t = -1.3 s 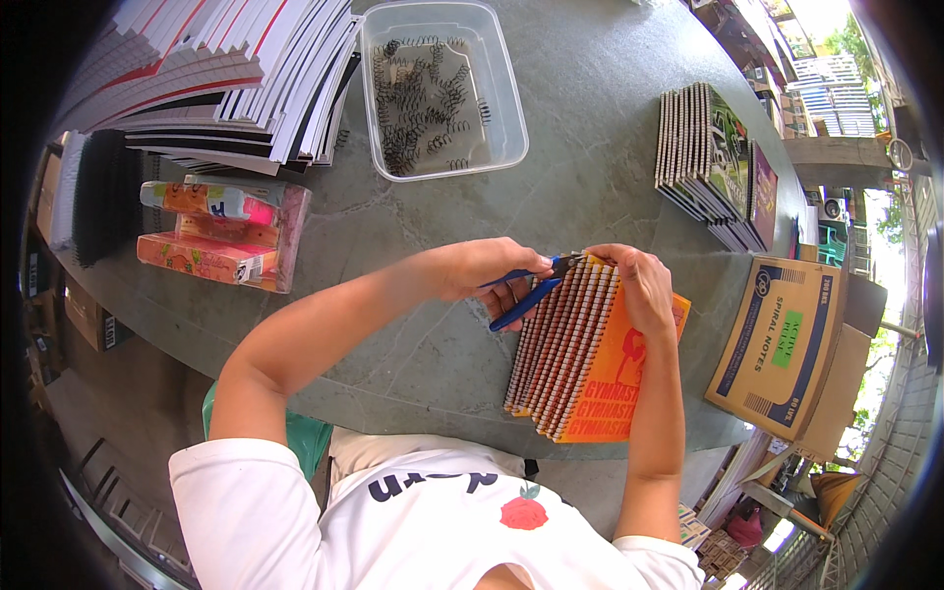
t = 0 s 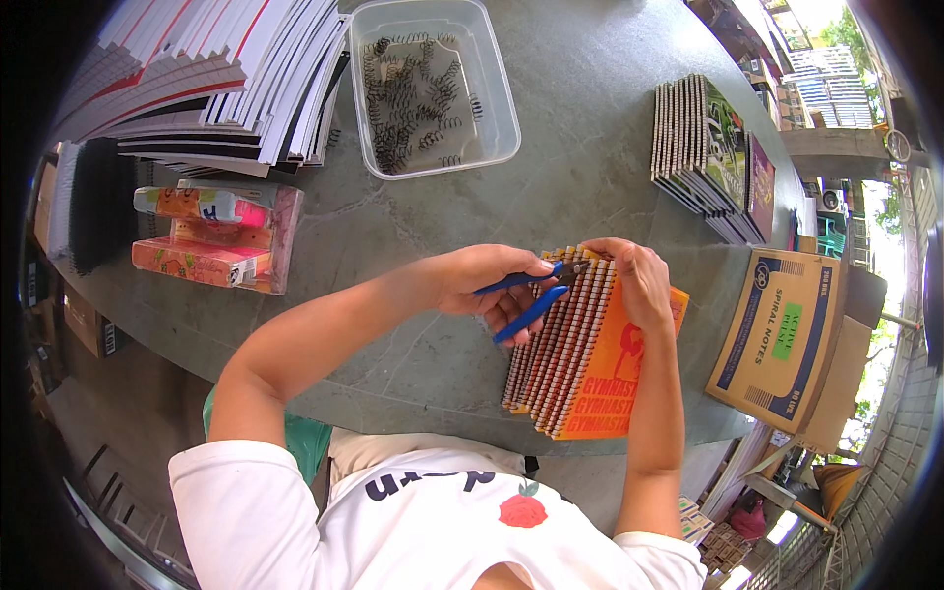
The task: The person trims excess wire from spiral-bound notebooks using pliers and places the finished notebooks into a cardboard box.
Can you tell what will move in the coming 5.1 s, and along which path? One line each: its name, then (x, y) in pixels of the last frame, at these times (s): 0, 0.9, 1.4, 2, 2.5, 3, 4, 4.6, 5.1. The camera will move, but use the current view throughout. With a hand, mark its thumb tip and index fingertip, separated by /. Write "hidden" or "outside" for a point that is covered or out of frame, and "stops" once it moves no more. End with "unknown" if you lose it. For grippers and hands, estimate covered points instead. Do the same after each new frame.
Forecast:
blue-handled pliers: (535, 291) (566, 271) (576, 273) (416, 265) stops
stack of orange gymnastics spiral notebooks: (596, 347) (604, 349) (602, 350) (598, 337) (608, 360) (638, 471) (770, 345) (802, 209) (790, 198)
left hand: (548, 267)/(546, 304) (557, 289)/(550, 250) (570, 290)/(557, 280) (509, 319)/(499, 281) (568, 292)/(585, 296) (643, 453)/(624, 401) (757, 333)/(743, 262) (818, 167)/(808, 170) (785, 161)/(789, 144)
right hand: (625, 246)/(588, 250) (666, 249)/(610, 260) (658, 251)/(606, 261) (693, 310)/(641, 294) (667, 327)/(609, 313) (642, 490)/(633, 463) (768, 352)/(751, 320) (813, 249)/(774, 217) (794, 236)/(760, 214)

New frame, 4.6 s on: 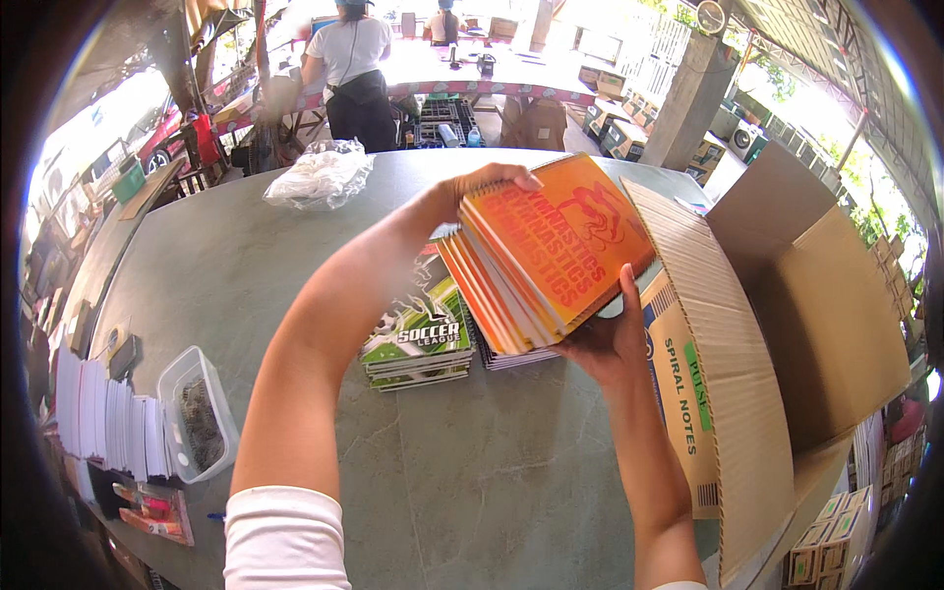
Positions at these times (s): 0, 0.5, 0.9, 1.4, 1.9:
open cardboard box: (767, 369) (767, 369) (767, 369) (753, 384) (755, 386)
left hand: (531, 179)/(540, 193) (514, 219)/(521, 188) (358, 417)/(397, 376) (742, 588)/(784, 550) (756, 521)/(759, 510)
right hand: (624, 269)/(568, 284) (594, 284)/(550, 300) outside (805, 483)/(831, 437) (803, 484)/(822, 464)

